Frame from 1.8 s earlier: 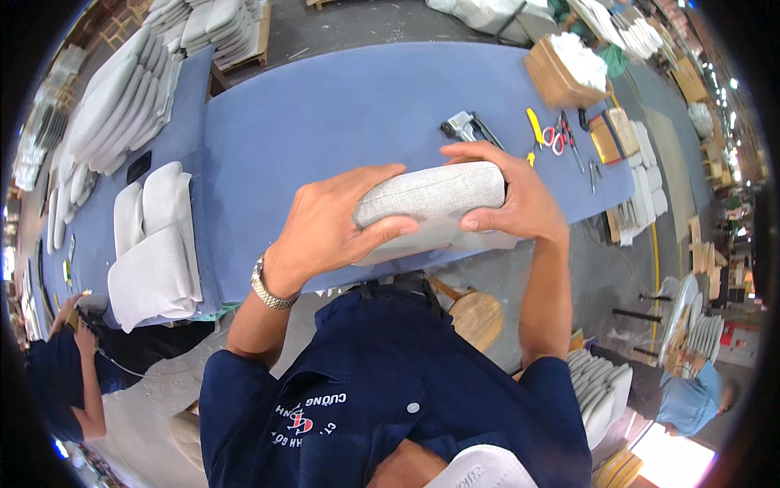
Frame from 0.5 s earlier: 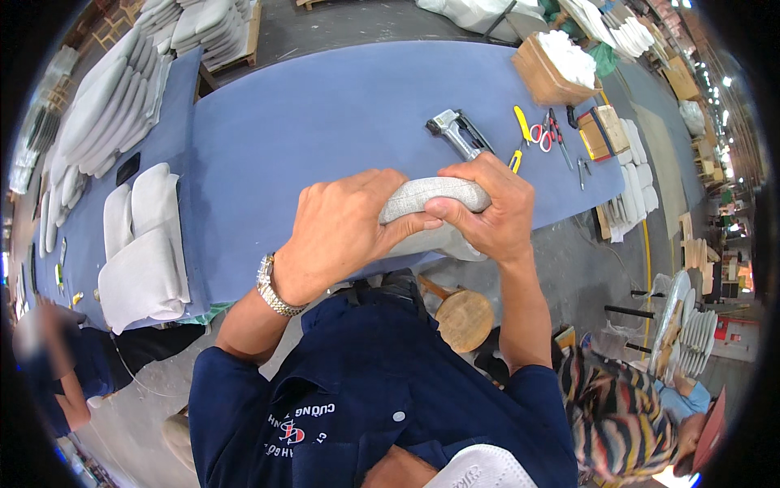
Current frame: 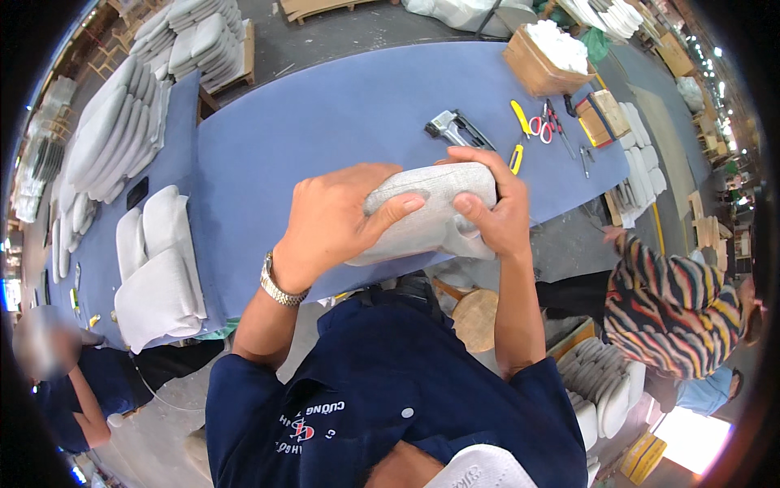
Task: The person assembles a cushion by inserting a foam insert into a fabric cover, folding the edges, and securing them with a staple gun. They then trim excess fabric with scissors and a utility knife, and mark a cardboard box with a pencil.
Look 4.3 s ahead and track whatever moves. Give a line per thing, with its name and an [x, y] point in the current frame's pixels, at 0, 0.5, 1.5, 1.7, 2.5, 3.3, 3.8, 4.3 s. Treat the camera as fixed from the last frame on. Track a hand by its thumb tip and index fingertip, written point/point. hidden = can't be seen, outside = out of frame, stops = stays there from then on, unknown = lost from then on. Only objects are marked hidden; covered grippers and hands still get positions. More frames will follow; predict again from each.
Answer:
gray fabric-covered cushion: [429, 211] [375, 231] [336, 219] [346, 196] [405, 157] [406, 136] [402, 126] [401, 118]
left hand: [419, 205]/[397, 181] [365, 251]/[342, 196] [265, 116]/[298, 114] [276, 103]/[295, 95] [386, 104]/[381, 92] [394, 96]/[393, 93] [394, 101]/[398, 90] [392, 91]/[399, 92]
right hand: [447, 197]/[452, 151] [380, 251]/[375, 200] [361, 231]/[356, 172] [365, 176]/[363, 156] [407, 110]/[395, 120] [408, 93]/[411, 109] [399, 101]/[405, 109] [394, 92]/[403, 103]

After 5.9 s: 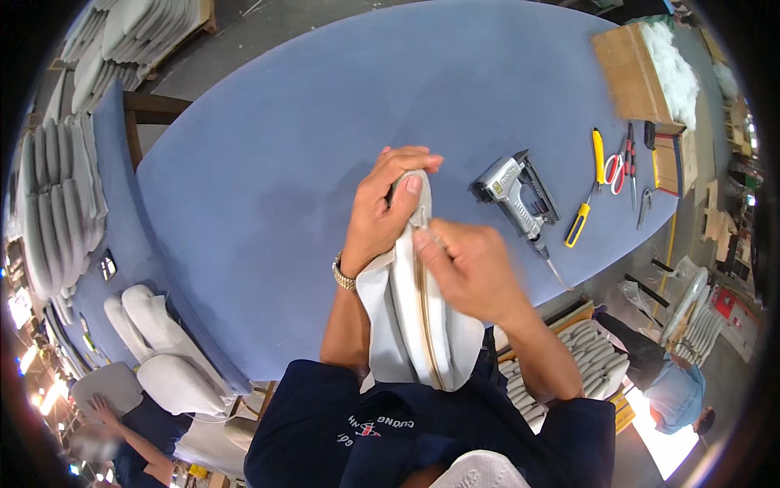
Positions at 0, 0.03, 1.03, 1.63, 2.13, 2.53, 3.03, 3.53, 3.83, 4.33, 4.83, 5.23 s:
gray fabric-covered cushion: [417, 287] [415, 287] [410, 259] [412, 265] [396, 264] [386, 251] [382, 247] [390, 257] [383, 265] [389, 279] [354, 366] [458, 478]
silver pneumatic staple gun: [517, 195] [517, 195] [514, 182] [540, 227] [490, 242] [481, 224] [466, 215] [451, 215] [437, 215] [433, 241] [505, 244] [538, 296]
left hand: [416, 174]/[432, 164] [418, 179]/[432, 166] [428, 206]/[436, 156] [425, 213]/[434, 147] [417, 218]/[425, 146] [406, 221]/[413, 141] [383, 152]/[425, 142] [385, 118]/[421, 158] [372, 121]/[413, 159] [360, 110]/[401, 146] [241, 177]/[342, 229] outside/[512, 440]
right hand: [421, 237]/[438, 253] [416, 241]/[436, 256] [515, 209]/[529, 175] [517, 239]/[507, 182] [482, 258]/[457, 191] [466, 253]/[434, 171] [455, 255]/[427, 164] [443, 226]/[404, 165] [428, 245]/[394, 165] [429, 257]/[427, 200] [496, 247]/[498, 227] [548, 325]/[569, 272]

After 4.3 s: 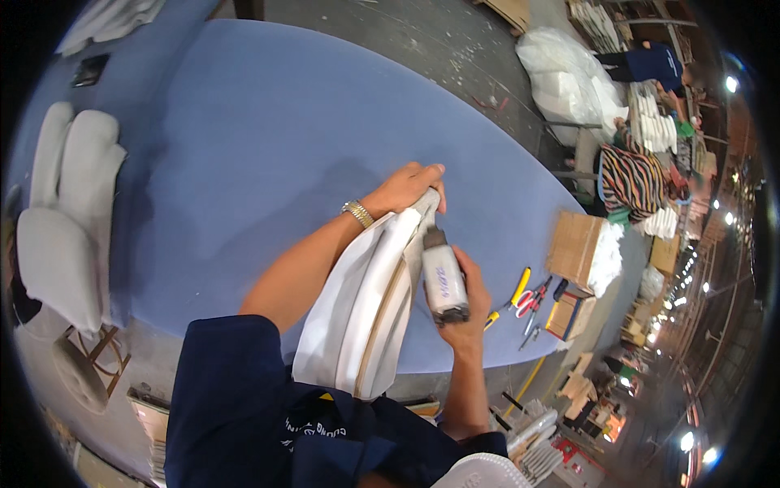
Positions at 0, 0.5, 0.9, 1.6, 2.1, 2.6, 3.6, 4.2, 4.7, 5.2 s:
gray fabric-covered cushion: [368, 293] [396, 337] [484, 431] [480, 413] [492, 400] [474, 397] [463, 390] [447, 390] [452, 391] [451, 396]
silver pneumatic staple gun: [444, 278] [447, 310] [487, 400] stops
yellow-handled screwdriver: [492, 318] [492, 318] [492, 318] [473, 297] [517, 333] [598, 424] [604, 442] [556, 476] [574, 447] [547, 454]
left hand: [443, 169]/[440, 208] [519, 187]/[489, 238] [560, 405]/[529, 387] [556, 388]/[545, 355] [584, 360]/[540, 363] [587, 369]/[542, 361] [592, 334]/[531, 342] [590, 323]/[523, 330] [584, 332]/[518, 341] [592, 329]/[526, 339]
right hand: [427, 289]/[453, 251] [437, 311]/[442, 298] [535, 335]/[557, 307] [470, 289]/[477, 297] [536, 334]/[528, 320] [611, 434]/[608, 409] [620, 435]/[619, 424] [530, 452]/[539, 442] [575, 457]/[590, 442] [545, 430]/[543, 416]

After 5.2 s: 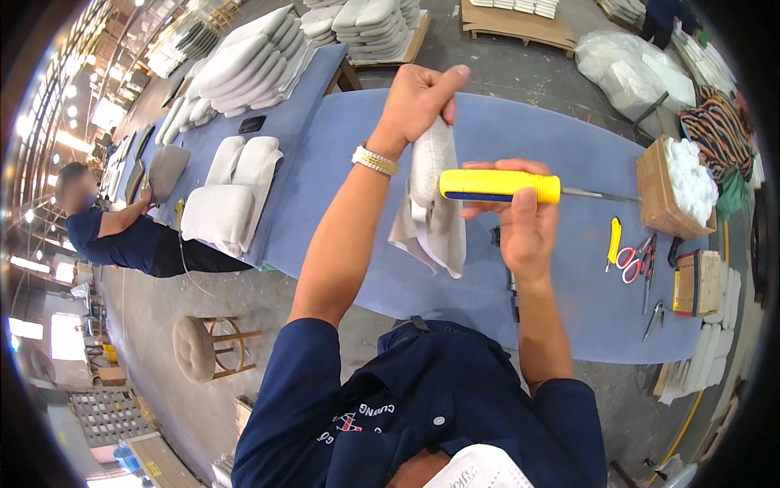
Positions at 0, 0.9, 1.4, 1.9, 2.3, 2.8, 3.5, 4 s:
gray fabric-covered cushion: [430, 195] [462, 191] [457, 182] [430, 181] [447, 206] [493, 219] [492, 206] [451, 207]
yellow-handled screwdriver: [512, 187] [644, 161] [543, 188] [490, 188] [473, 113] [539, 120] [552, 106] [507, 88]
left hand: [465, 73]/[449, 116] [505, 76]/[486, 119] [434, 101]/[440, 92] [444, 199]/[399, 147] [443, 202]/[426, 155] [492, 187]/[493, 147] unknown
right hand: [521, 187]/[498, 163] [675, 174]/[642, 133] [557, 179]/[516, 173] [495, 175]/[476, 174] [456, 130]/[454, 119] [501, 121]/[514, 117] [528, 111]/[538, 108] [478, 99]/[490, 93]

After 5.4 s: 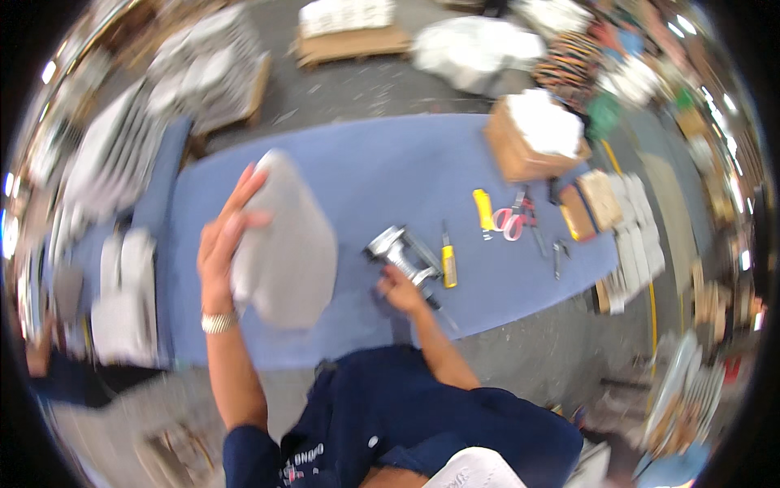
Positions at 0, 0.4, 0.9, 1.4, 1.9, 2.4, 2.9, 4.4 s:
gray fabric-covered cushion: [285, 242] [372, 272] [398, 292] [297, 310] [286, 293] [273, 301] [283, 306] [262, 285]
left hand: [238, 222]/[270, 217] [407, 319]/[410, 280] [296, 263]/[315, 267] [253, 355]/[255, 359] [246, 345]/[256, 342] [244, 346]/[254, 337] [247, 349]/[242, 343] [213, 316]/[191, 300]
right hand: [379, 282]/[384, 269] [453, 202]/[431, 168] [484, 294]/[463, 237] [313, 223]/[302, 204] [297, 337]/[279, 317] [280, 354]/[280, 348] [307, 357]/[303, 353] [275, 345]/[265, 340]

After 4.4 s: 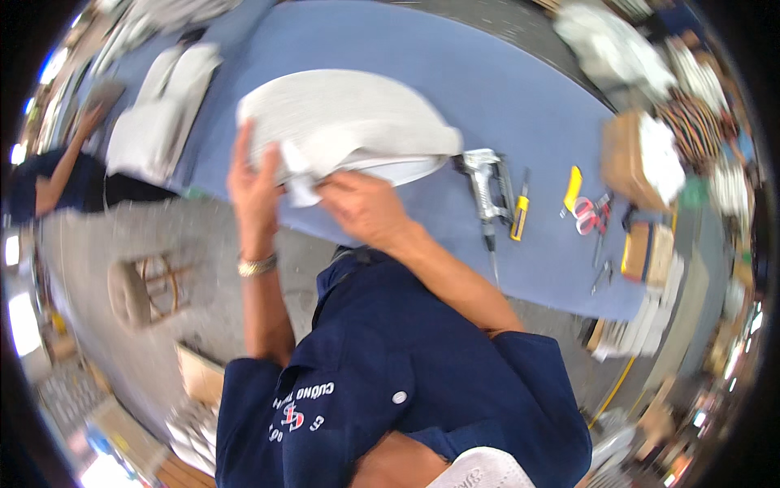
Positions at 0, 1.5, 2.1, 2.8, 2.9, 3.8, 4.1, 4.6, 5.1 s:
gray fabric-covered cushion: [347, 132] [395, 184] [385, 198] [385, 197] [381, 197] stops
red and white scissors: [587, 213] [583, 223] [476, 193] [444, 186] [438, 186] [429, 179] stops
left hand: [269, 143]/[250, 117] [396, 169]/[384, 123] [407, 138]/[406, 125] [398, 139]/[403, 131] [397, 135]/[399, 127] [408, 142]/[410, 133] [409, 143]/[414, 136] [405, 141]/[408, 136] [394, 130]/[400, 128]
right hand: [327, 204]/[319, 193] [577, 227]/[588, 227] [438, 196]/[430, 185] [437, 174]/[404, 183] [432, 173]/[398, 185] [417, 165]/[394, 185] [419, 169]/[396, 188] [408, 167]/[397, 191] [417, 167]/[390, 182]

